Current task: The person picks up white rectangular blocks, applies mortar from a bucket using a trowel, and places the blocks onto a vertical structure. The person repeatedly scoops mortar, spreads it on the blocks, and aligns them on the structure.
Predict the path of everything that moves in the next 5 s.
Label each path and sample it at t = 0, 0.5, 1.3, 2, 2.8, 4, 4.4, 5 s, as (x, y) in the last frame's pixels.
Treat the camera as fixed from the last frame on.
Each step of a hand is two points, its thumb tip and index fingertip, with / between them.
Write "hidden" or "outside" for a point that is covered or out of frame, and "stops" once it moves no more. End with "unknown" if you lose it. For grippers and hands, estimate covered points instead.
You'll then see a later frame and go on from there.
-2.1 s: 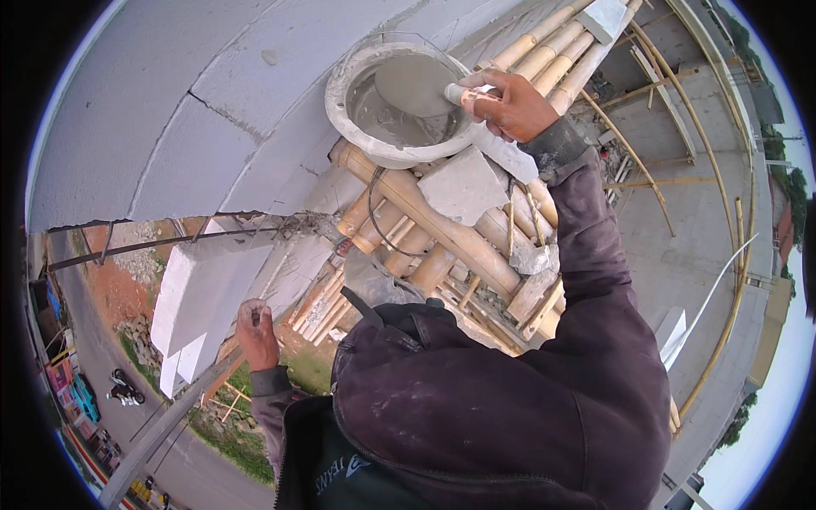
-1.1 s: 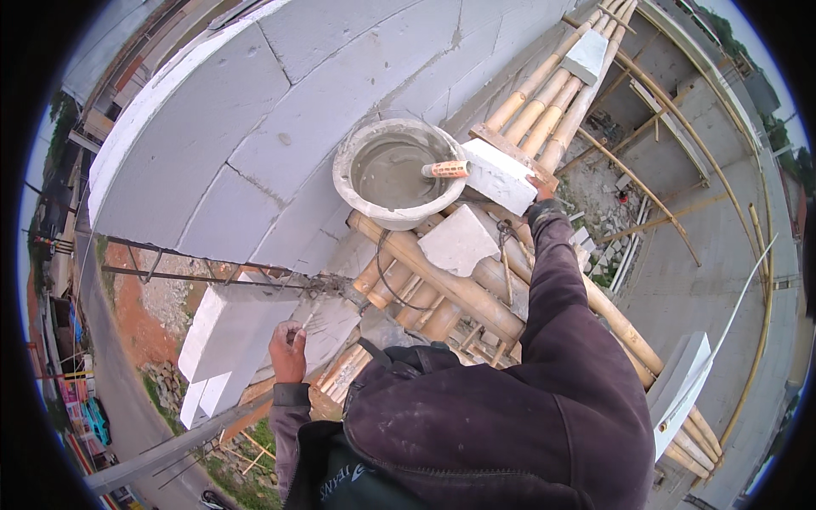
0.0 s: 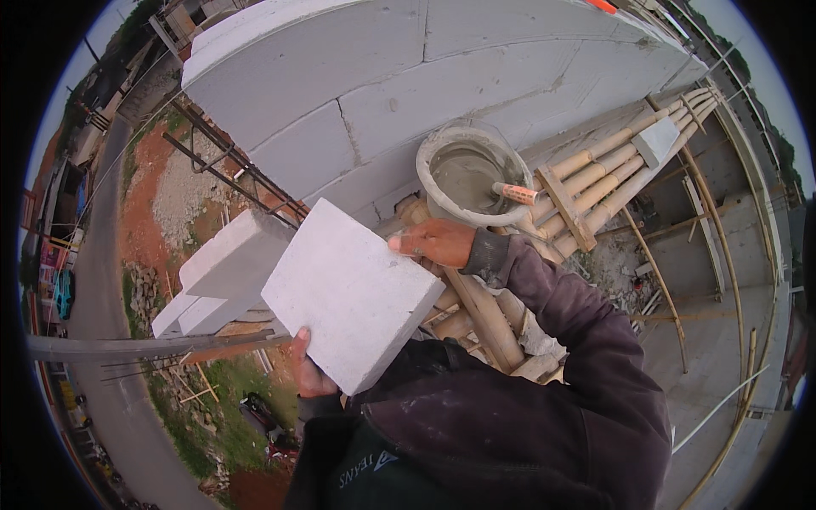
white rectangular block: (351, 293) (350, 274) (350, 256) (285, 294) (240, 407) (274, 393) (210, 354) (130, 248)
trowel with orange patterned handle: (502, 190) (499, 173) (378, 199) (260, 234) (209, 366) (441, 160) hidden hidden
left hand: (300, 332)/(318, 305) (322, 305)/(338, 288) (319, 300)/(337, 278) (284, 344)/(287, 313) (267, 439)/(255, 417) (287, 432)/(281, 415) (216, 402)/(216, 373) (115, 298)/(133, 282)
right hand: (395, 243)/(410, 243) (524, 180)/(526, 165) (419, 207)/(416, 182) (309, 257)/(311, 243) (239, 350)/(225, 345) (435, 168)/(433, 155) (192, 267)/(216, 270) (140, 199)/(142, 203)

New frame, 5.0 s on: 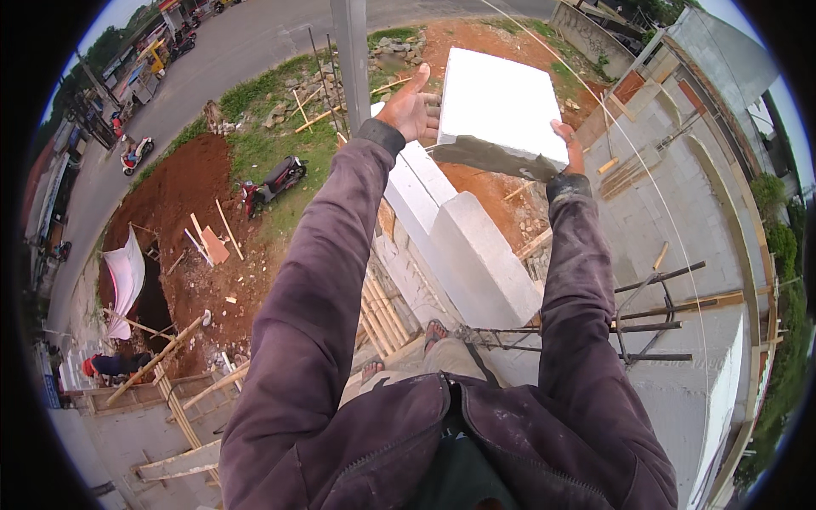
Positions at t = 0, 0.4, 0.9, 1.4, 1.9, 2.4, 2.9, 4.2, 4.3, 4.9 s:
white rectangular block: (500, 112) (488, 107) (417, 78) (369, 98) (347, 112) (351, 120) (362, 122) (376, 128) stops
left hand: (430, 79)/(446, 98) (425, 207)/(413, 192) (446, 198)/(427, 177) unknown
right hand: (557, 126)/(549, 124) (526, 108)/(521, 108) (427, 81)/(450, 65) (373, 98)/(384, 80) (378, 95)/(379, 86) (368, 116)/(369, 109) (363, 134)/(371, 125) (361, 137)/(370, 123) (362, 137)/(370, 124) (377, 135)/(377, 133)

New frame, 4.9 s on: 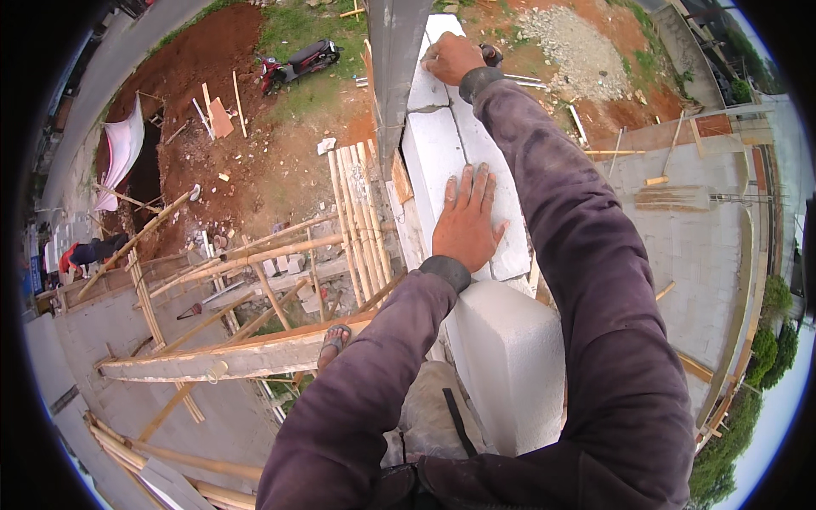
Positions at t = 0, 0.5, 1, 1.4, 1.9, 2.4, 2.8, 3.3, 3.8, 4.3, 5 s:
left hand: (505, 221)/(489, 174) (482, 233)/(476, 200) (477, 235)/(470, 212) (485, 236)/(483, 204) (491, 234)/(480, 210) (502, 228)/(488, 178) (498, 224)/(483, 177) (488, 221)/(475, 182) (365, 59)/(373, 59) (391, 55)/(395, 61) (403, 53)/(393, 57)
right hand: (426, 66)/(427, 61) (374, 35)/(393, 14) (373, 44)/(388, 24) (374, 41)/(392, 17) (383, 34)/(389, 25) (422, 49)/(433, 32) (456, 81)/(472, 71) (451, 83)/(464, 75) (449, 86)/(449, 68) (450, 88)/(450, 69) (438, 87)/(449, 66)

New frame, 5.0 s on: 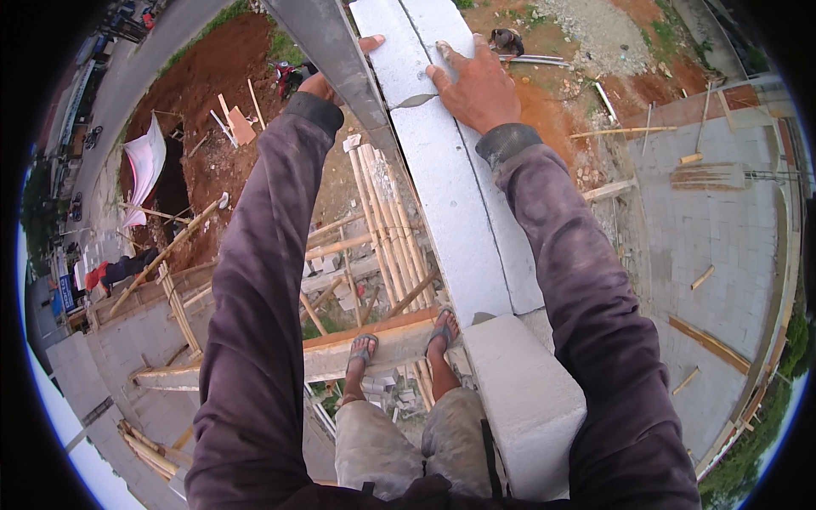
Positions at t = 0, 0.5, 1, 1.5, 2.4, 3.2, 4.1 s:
left hand: (384, 37)/(379, 44) (389, 47)/(378, 50) (390, 59)/(376, 62) (392, 61)/(377, 62) (354, 6)/(368, 11) (357, 18)/(369, 21) (441, 181)/(415, 161)
right hand: (433, 71)/(445, 44) (429, 77)/(451, 43) (419, 97)/(457, 43) (422, 93)/(458, 41) (428, 91)/(452, 45) stops

